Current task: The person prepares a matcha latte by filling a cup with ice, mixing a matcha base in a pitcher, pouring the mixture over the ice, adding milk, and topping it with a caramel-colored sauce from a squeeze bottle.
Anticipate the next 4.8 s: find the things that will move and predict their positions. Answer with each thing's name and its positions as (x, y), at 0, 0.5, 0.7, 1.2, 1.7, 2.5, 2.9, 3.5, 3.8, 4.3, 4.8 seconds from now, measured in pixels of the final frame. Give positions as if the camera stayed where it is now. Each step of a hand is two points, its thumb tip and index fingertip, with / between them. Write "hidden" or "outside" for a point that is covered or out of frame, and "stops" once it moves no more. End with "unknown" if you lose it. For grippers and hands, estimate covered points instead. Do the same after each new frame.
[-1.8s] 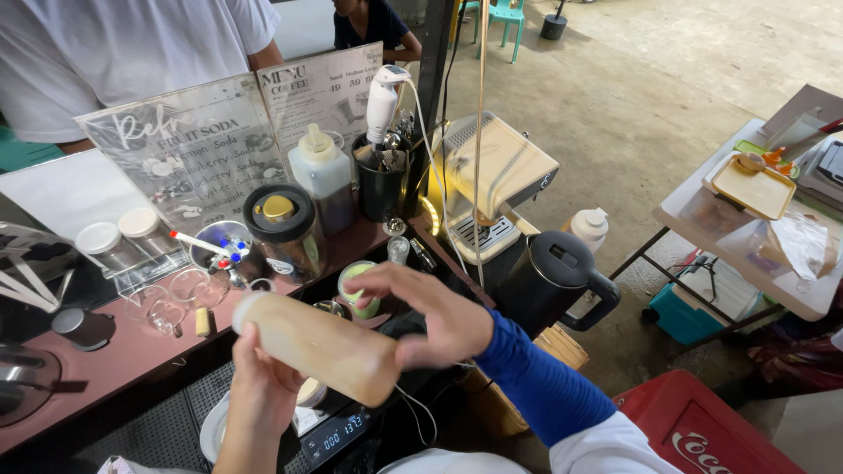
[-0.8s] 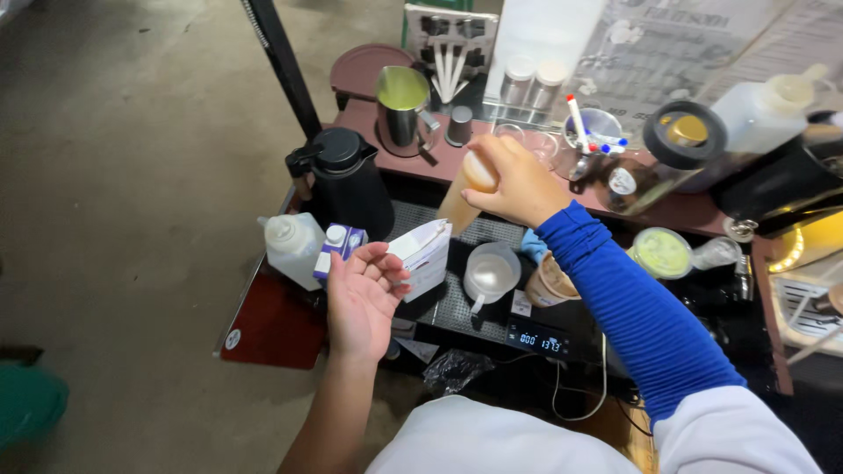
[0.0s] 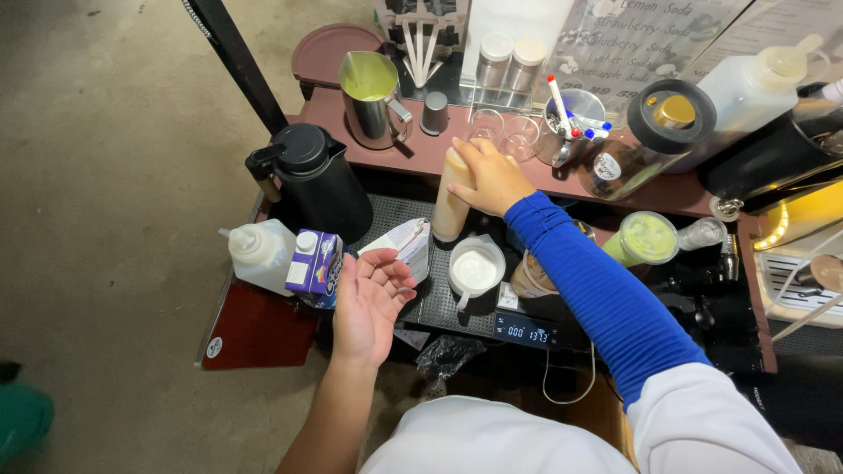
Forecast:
squeeze bottle of caramel sauce: (452, 196) (460, 199) (461, 201) (446, 199) (454, 201) (447, 174) stops
clear measuring cup of white foam: (476, 267) (476, 267) (476, 267) (476, 267) (476, 267) (476, 267) (475, 270) (625, 300) (619, 260) (597, 232) (573, 226)
plastic cup of iced caramel coffee: (533, 275) (533, 275) (533, 275) (533, 275) (533, 275) (533, 275) (533, 275) (533, 275) (532, 265) (527, 256) (523, 256)
right hand: (453, 189)/(455, 139) (464, 194)/(469, 141) (468, 196)/(472, 140) (450, 192)/(453, 148) (455, 192)/(461, 142) (493, 334)/(485, 320) (466, 301)/(460, 304) (674, 284)/(684, 307) (644, 236)/(660, 248) (604, 218)/(631, 227) (578, 213)/(607, 218)

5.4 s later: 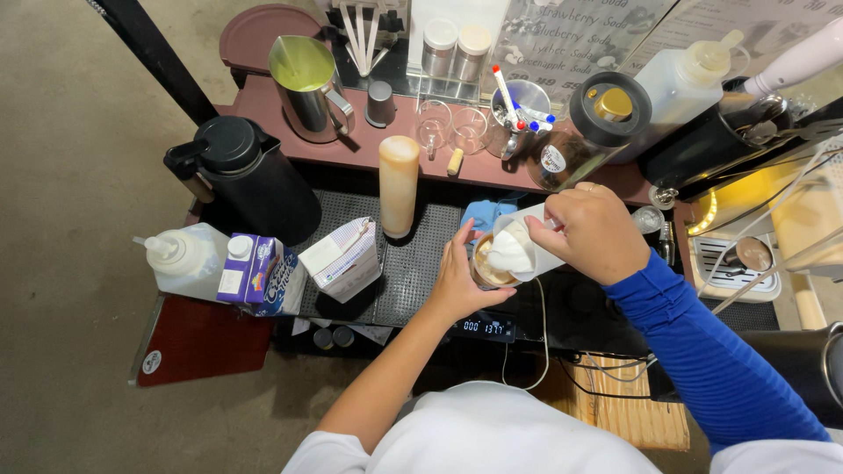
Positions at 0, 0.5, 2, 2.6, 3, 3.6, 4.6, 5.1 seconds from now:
clear measuring cup of white foam: (528, 244) (526, 242) (535, 242) (535, 241) (541, 240) (562, 258) (584, 255) (430, 273)
plastic cup of iced caramel coffee: (493, 263) (494, 262) (496, 265) (494, 267) (494, 266) (507, 269) (538, 271) (538, 271)
left hand: (510, 295)/(467, 220) (510, 293)/(467, 221) (509, 292)/(467, 222) (507, 292)/(464, 222) (506, 291)/(464, 219) (489, 295)/(469, 216) (474, 306)/(433, 220) (368, 307)/(365, 239)
right hand: (528, 225)/(557, 226) (527, 224)/(556, 226) (536, 221)/(565, 223) (535, 222)/(566, 225) (560, 213)/(582, 219) (583, 237)/(602, 248) (651, 250)/(638, 275) (444, 299)/(443, 306)

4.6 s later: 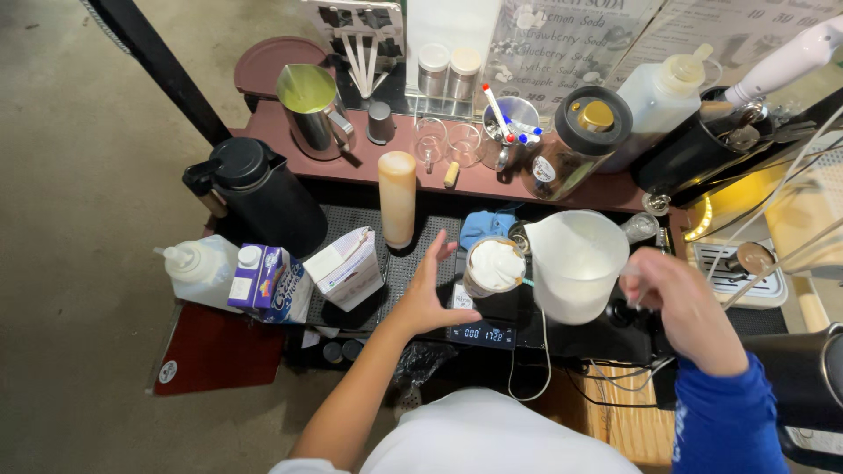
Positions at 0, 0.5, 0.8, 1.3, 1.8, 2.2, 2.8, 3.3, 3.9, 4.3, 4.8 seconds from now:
clear measuring cup of white foam: (576, 265) (435, 284) (425, 275) stops
plastic cup of iced caramel coffee: (493, 267) (493, 267) (493, 267) (515, 257) (514, 248) (545, 253) (703, 320) (701, 331) (681, 326) (588, 265) (511, 254)
left hand: (475, 316)/(438, 233) (368, 306)/(371, 246) (407, 306)/(392, 260) (509, 298)/(483, 216) (501, 291)/(476, 215) (520, 299)/(501, 215) (654, 359)/(660, 270) (652, 364)/(664, 283) (648, 361)/(655, 277) (570, 304)/(554, 216) (512, 290)/(486, 212)
right hand: (646, 263)/(634, 288) (450, 311)/(449, 318) (459, 328)/(471, 322) (509, 300)/(534, 251) (499, 295)/(516, 249) (518, 300)/(537, 254) (646, 361)/(682, 323) (640, 367)/(677, 333) (634, 360)/(671, 322) (564, 302)/(591, 256) (510, 287)/(526, 240)

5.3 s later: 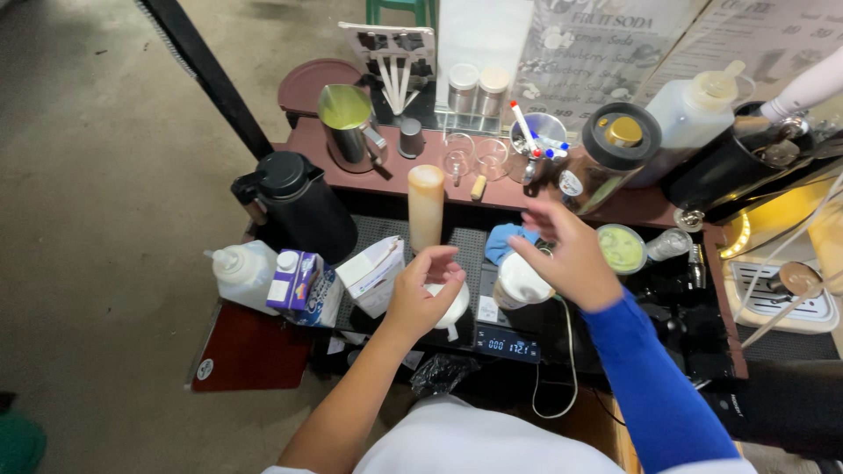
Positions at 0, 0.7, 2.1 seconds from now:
squeeze bottle of caramel sauce: (425, 208) (472, 190) (614, 216)
left hand: (464, 279)/(455, 251) (430, 271)/(425, 256) (528, 259)/(515, 266)
right hand: (515, 246)/(531, 207) (469, 184)/(502, 135) (567, 243)/(591, 211)

